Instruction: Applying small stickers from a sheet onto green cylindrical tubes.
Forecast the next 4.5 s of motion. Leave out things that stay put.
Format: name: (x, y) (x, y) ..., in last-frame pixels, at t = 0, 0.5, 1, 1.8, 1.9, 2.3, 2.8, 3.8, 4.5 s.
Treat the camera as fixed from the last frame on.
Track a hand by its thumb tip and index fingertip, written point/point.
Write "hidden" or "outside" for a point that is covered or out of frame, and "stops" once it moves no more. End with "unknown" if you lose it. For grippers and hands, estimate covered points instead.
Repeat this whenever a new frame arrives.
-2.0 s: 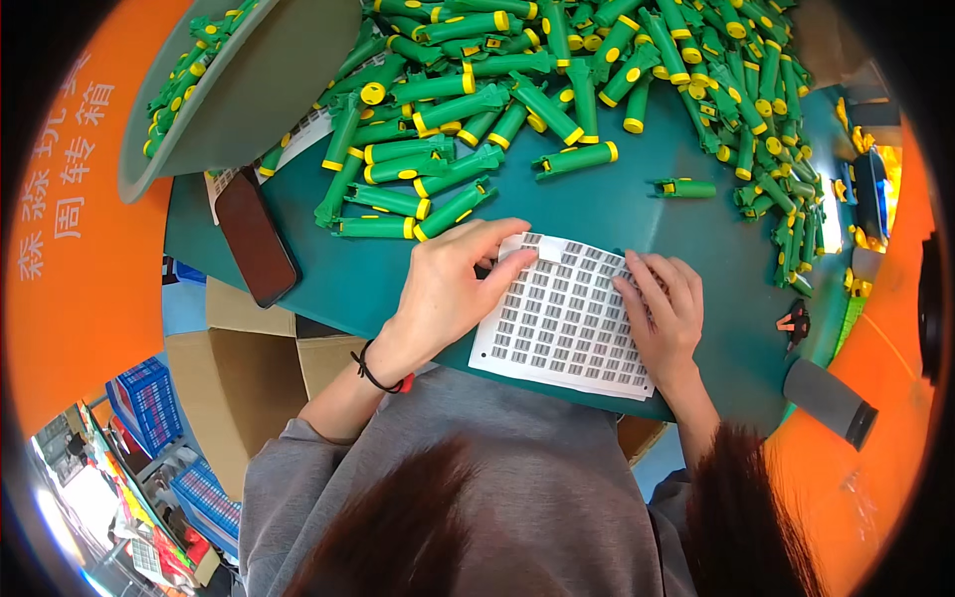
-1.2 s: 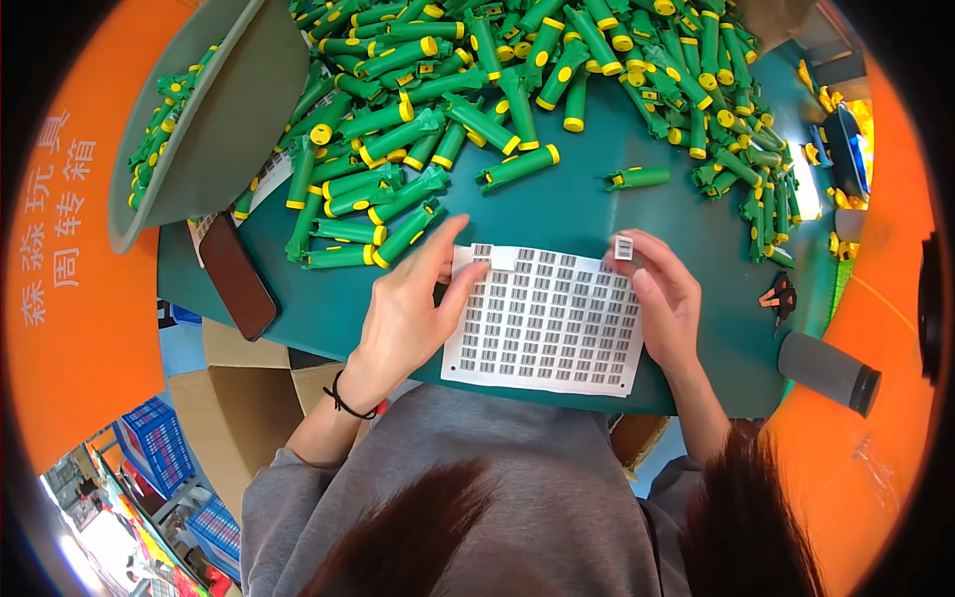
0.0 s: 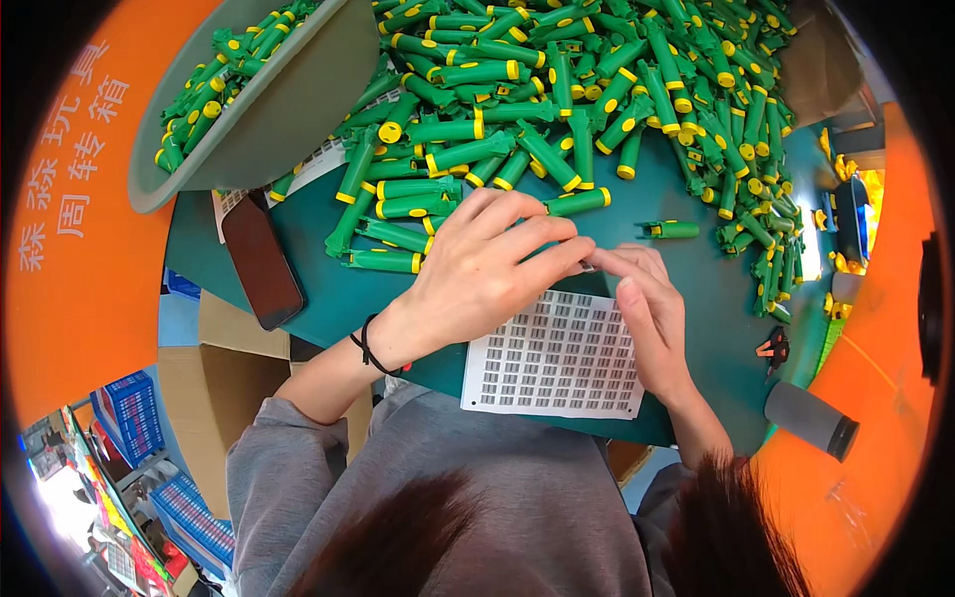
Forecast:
green tube with yellow cap: (577, 203) (577, 203) (577, 207) (637, 289) (638, 291) (641, 291) (644, 293) (621, 283) (588, 297)
small barcode sticker: hidden (575, 271) (532, 212) (650, 300) (651, 301) (652, 303) (654, 304) (648, 299) hidden
left hand: (561, 271)/(578, 246) (553, 279)/(559, 250) (516, 226)/(506, 215) (627, 299)/(625, 285) (627, 299)/(626, 285) (624, 296)/(631, 286) (625, 298)/(631, 288) (596, 279)/(606, 239) (623, 291)/(609, 299)
right hand: (618, 281)/(589, 254) (637, 257)/(602, 204) (607, 217)/(601, 190) (630, 318)/(655, 280) (632, 318)/(656, 281) (633, 318)/(657, 280) (635, 320)/(660, 281) (645, 318)/(661, 282) (613, 325)/(647, 265)

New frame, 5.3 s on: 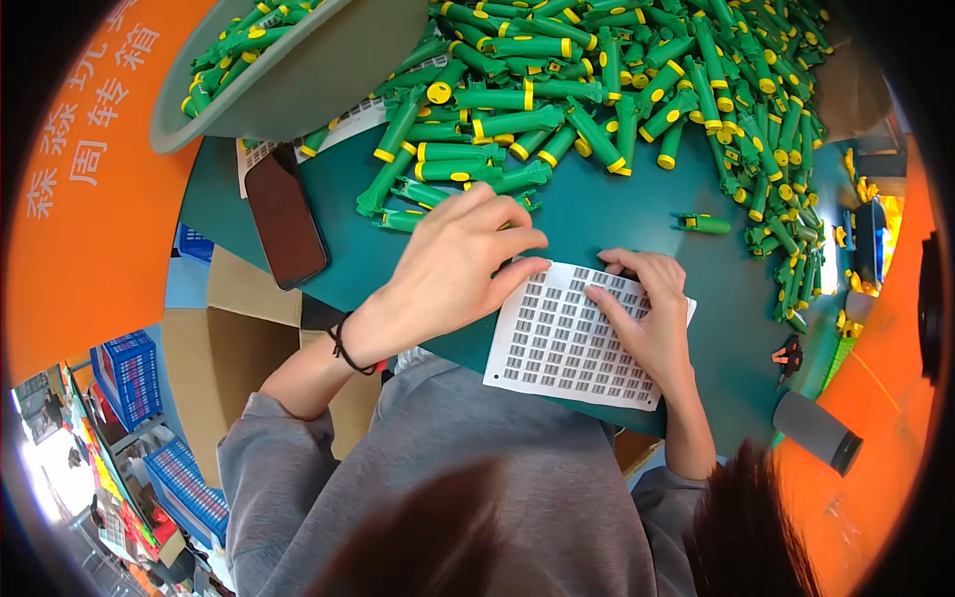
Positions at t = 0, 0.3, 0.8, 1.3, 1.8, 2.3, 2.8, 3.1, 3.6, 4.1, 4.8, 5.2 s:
white barcode sticker sheet: (579, 336) (577, 335) (580, 322) (562, 332) (561, 335) (561, 335) (561, 335) (561, 335) (561, 335) (565, 327) (547, 336) (566, 337)
green tube with yellow cap: (595, 137) (595, 137) (595, 137) (601, 237) (581, 253) (583, 258) (582, 258) (587, 258) (592, 231) hidden hidden hidden
small barcode sticker: hidden hidden hidden hidden (590, 259) (603, 268) (603, 268) (600, 268) (598, 231) hidden hidden hidden
left hand: (534, 263)/(533, 244) (531, 277)/(545, 261) (534, 240)/(531, 221) (516, 267)/(534, 255) (571, 254)/(571, 240) (595, 263)/(590, 254) (591, 262)/(584, 249) (598, 247)/(591, 243) (577, 201)/(581, 205) (520, 295)/(536, 269) (531, 286)/(556, 284) (550, 275)/(554, 256)
right hand: (596, 294)/(610, 260) (594, 293)/(610, 257) (610, 181)/(630, 151) (623, 271)/(637, 241) (597, 288)/(610, 252) (596, 292)/(610, 250) (596, 292)/(611, 252) (600, 292)/(613, 254) (615, 284)/(648, 239) (591, 281)/(600, 262) (583, 299)/(585, 281) (592, 282)/(597, 277)

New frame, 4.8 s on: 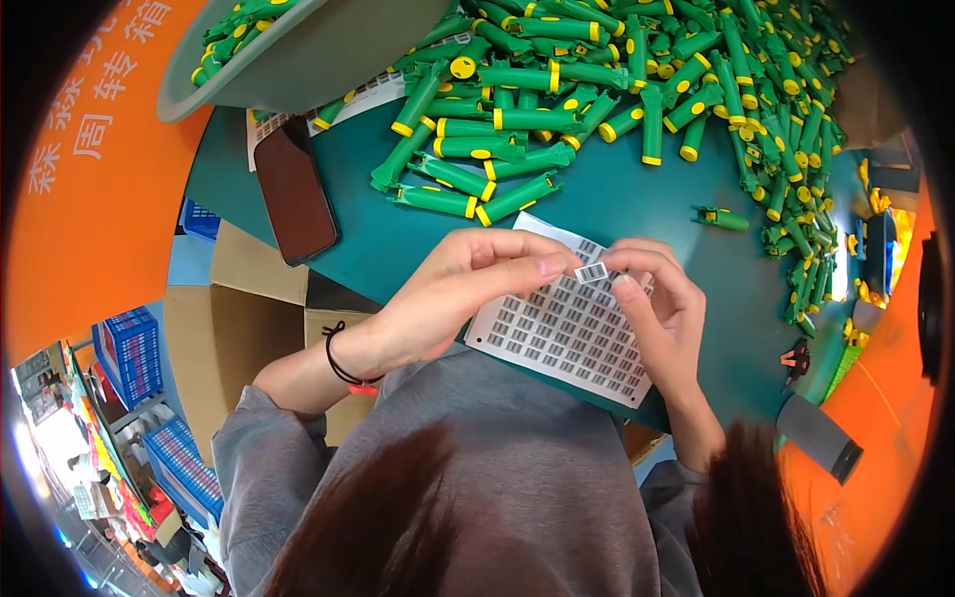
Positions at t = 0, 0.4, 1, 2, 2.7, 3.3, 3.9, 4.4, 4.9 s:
white barcode sticker sheet: (564, 322) (583, 324) (583, 324) (583, 324) (583, 324) (569, 323) (563, 328) (585, 333) (585, 333)
green tube with yellow cap: (652, 124) (652, 124) (651, 170) (640, 253) (630, 268) hidden hidden hidden hidden
green tube with yellow cap: (624, 121) (624, 121) (624, 121) (624, 121) (624, 121) (624, 121) (624, 121) (635, 130) (640, 245)
small barcode sticker: (591, 273) (603, 259) (618, 215) (670, 263) (642, 271) hidden hidden hidden hidden
small barcode sticker: hidden hidden hidden hidden hidden hidden hidden (581, 196) (668, 263)
left hand: (553, 268)/(577, 268) (571, 259)/(577, 239) (587, 214)/(582, 196) (649, 260)/(643, 244) (656, 262)/(642, 276) (548, 204)/(569, 174) (546, 260)/(563, 250) (563, 200)/(552, 184) (646, 258)/(642, 241)
right hand: (603, 285)/(606, 267) (613, 269)/(618, 264) (674, 195)/(682, 174) (653, 287)/(677, 247) (642, 297)/(673, 245) (641, 288)/(651, 269) (611, 279)/(622, 263) (640, 159)/(622, 128) (647, 284)/(672, 241)

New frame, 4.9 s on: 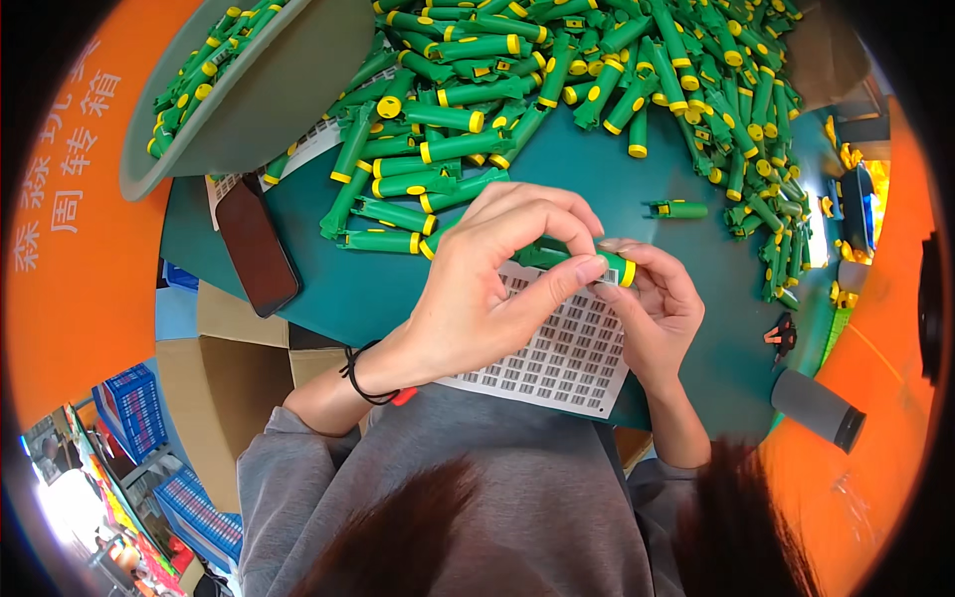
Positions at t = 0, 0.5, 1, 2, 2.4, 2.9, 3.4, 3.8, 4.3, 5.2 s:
green tube with yellow cap: (639, 131) (639, 131) (639, 131) (639, 131) (639, 131) (639, 131) (639, 131) (639, 131) (693, 183) (604, 270)
small barcode sticker: hidden hidden hidden hidden hidden hidden hidden hidden (573, 233) (633, 280)
left hand: (585, 272)/(578, 256) (592, 271)/(586, 258) (582, 268)/(576, 256) (589, 261)/(577, 251) (597, 251)/(593, 230) outside/(187, 19) (523, 297)/(542, 277) (524, 285)/(541, 275) (547, 237)/(560, 214) (620, 273)/(614, 260)
right hand: (599, 293)/(619, 247) (599, 299)/(620, 248) (596, 299)/(613, 249) (596, 301)/(610, 251) (596, 300)/(608, 250) (617, 298)/(625, 266) (603, 292)/(611, 286) (610, 252)/(624, 239) (708, 209)/(721, 184) (614, 306)/(637, 261)

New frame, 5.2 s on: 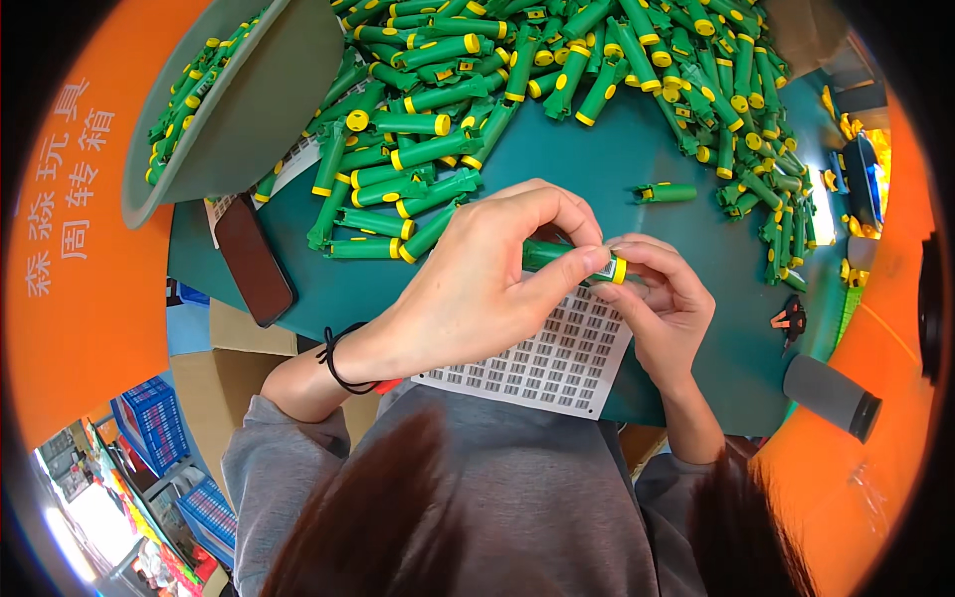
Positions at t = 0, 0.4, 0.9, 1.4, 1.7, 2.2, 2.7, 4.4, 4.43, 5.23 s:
green tube with yellow cap: (600, 93) (600, 93) (600, 93) (600, 93) (600, 93) (600, 93) (600, 93) (619, 162) (612, 181) (585, 267)
small barcode sticker: hidden hidden hidden hidden hidden hidden hidden (522, 185) (524, 182) (618, 280)
left hand: (590, 262)/(585, 249) (586, 265)/(578, 249) (585, 264)/(577, 248) (584, 263)/(576, 247) (583, 266)/(576, 250) (586, 266)/(587, 242) (594, 274)/(578, 289) (513, 247)/(494, 180) (522, 253)/(500, 177) (602, 281)/(597, 269)
right hand: (596, 297)/(615, 248) (597, 291)/(616, 245) (603, 290)/(615, 246) (603, 289)/(615, 247) (603, 294)/(613, 249) (602, 292)/(613, 250) (597, 298)/(609, 252) (618, 167)/(605, 135) (611, 190)/(605, 155) (606, 297)/(618, 245)

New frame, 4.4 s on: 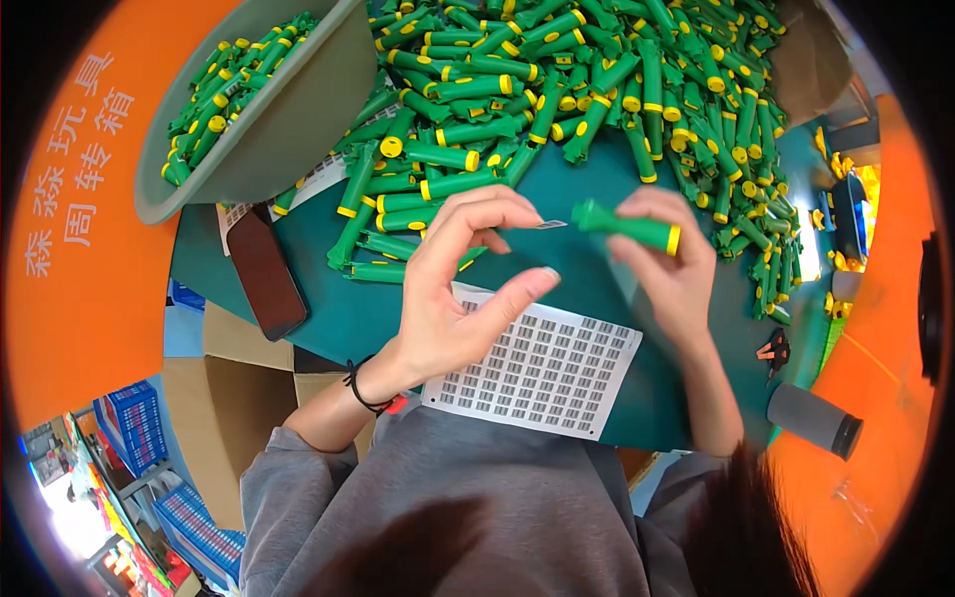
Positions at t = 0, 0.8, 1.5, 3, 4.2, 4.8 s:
green tube with yellow cap: (627, 227) (609, 305) (604, 309) hidden hidden hidden
small barcode sticker: (552, 224) (629, 316) (625, 314) hidden hidden hidden
left hand: (544, 287)/(533, 218) (615, 317)/(611, 305) (609, 314)/(605, 303) (561, 320)/(586, 300) (562, 317)/(577, 309) (570, 305)/(557, 253)
right hand: (622, 233)/(620, 201) (612, 330)/(627, 284) (608, 331)/(620, 286) (611, 316)/(615, 316) (613, 310)/(616, 309) (694, 242)/(678, 224)

